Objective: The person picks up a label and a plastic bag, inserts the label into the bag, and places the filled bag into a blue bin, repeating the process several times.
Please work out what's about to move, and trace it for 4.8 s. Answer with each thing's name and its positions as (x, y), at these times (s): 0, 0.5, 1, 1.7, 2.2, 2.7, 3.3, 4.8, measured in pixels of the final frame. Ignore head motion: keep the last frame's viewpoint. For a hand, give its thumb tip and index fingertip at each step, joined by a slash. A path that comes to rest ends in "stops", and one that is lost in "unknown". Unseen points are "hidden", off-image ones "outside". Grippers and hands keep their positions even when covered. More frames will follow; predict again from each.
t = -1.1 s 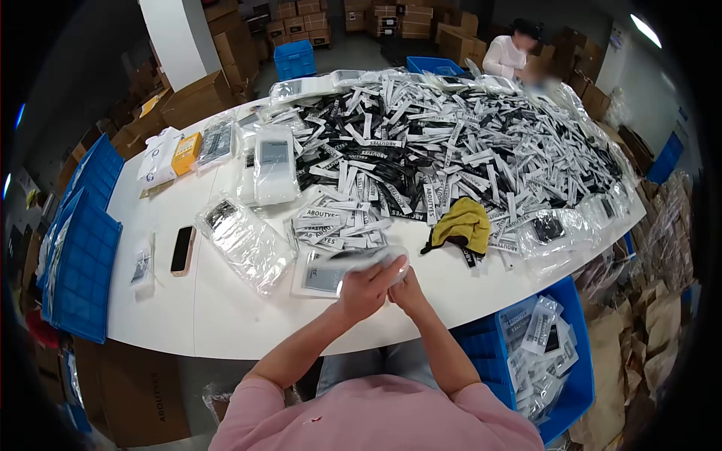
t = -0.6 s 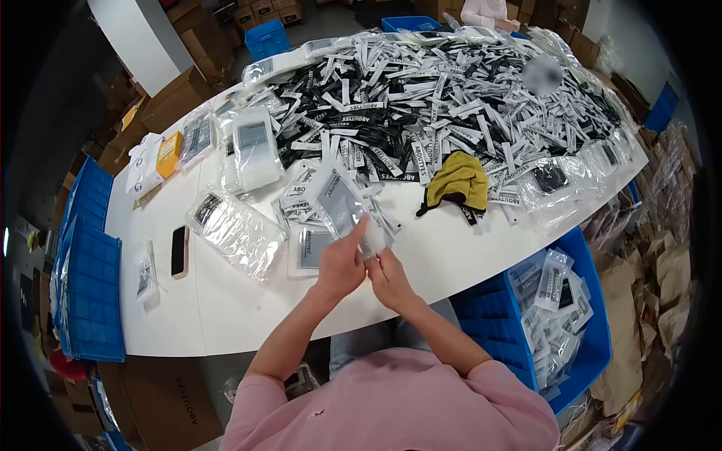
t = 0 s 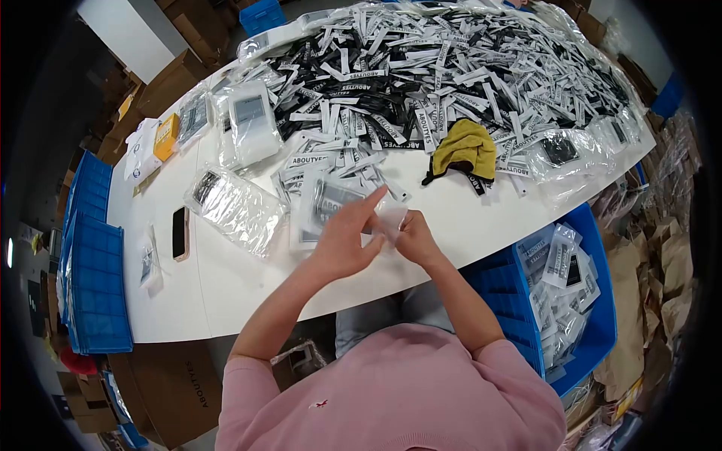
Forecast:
clear plastic bag with gray printed panel: (347, 206) (341, 255) (351, 266) (570, 253) stops
clear plastic bag with gray printed panel: (317, 224) (317, 224) (317, 224) (317, 224) (317, 224) (334, 218) (335, 221) (296, 232)
black ABOUTYES label: hidden hidden hidden hidden hidden hidden (408, 176) (364, 234)
left hand: (377, 238)/(384, 183) (355, 233)/(356, 227) (364, 225)/(361, 230) (343, 252)/(346, 226) (358, 252)/(358, 226) (336, 229)/(339, 223) (332, 223)/(334, 224) (342, 243)/(340, 244)
right hand: (380, 225)/(373, 224) (378, 233)/(373, 236) (379, 237)/(385, 239) (578, 238)/(588, 236) (417, 127)/(427, 120) (388, 148)/(395, 146) (403, 171)/(411, 160) (347, 240)/(358, 242)

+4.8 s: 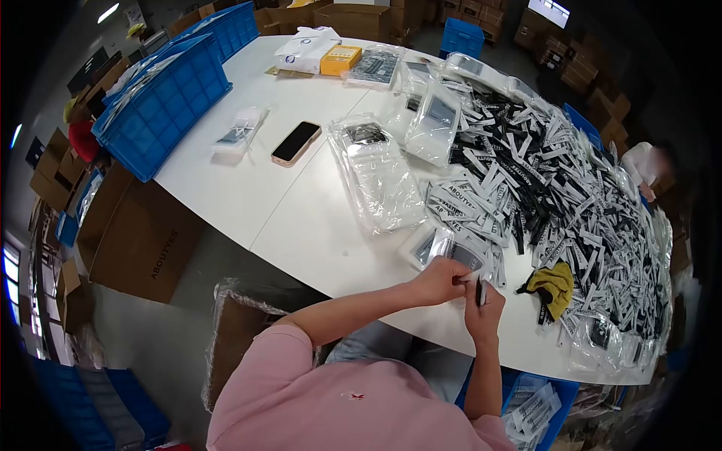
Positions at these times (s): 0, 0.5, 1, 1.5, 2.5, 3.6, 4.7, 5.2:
clear plastic bag with gray printed panel: (464, 257) (480, 217) (484, 252) (472, 228) (446, 301) (505, 333) (509, 329) (510, 330)
black ABOUTYES label: (482, 293) (497, 290) hidden hidden (439, 310) hidden hidden hidden
smartphone in pink case: (297, 143) (297, 143) (297, 143) (297, 143) (297, 143) (301, 137) (307, 163) (308, 182)
left hand: (464, 286)/(460, 286) (469, 265)/(488, 247) (478, 292)/(510, 266) (470, 285)/(492, 252) (484, 283)/(471, 276) (306, 148)/(289, 130) (318, 169)/(301, 133) (297, 173)/(281, 161)
right hand: (466, 287)/(471, 295) (488, 285)/(495, 288) (495, 276)/(484, 275) (479, 279)/(471, 273) (485, 289)/(478, 295) (529, 347)/(523, 350) stops

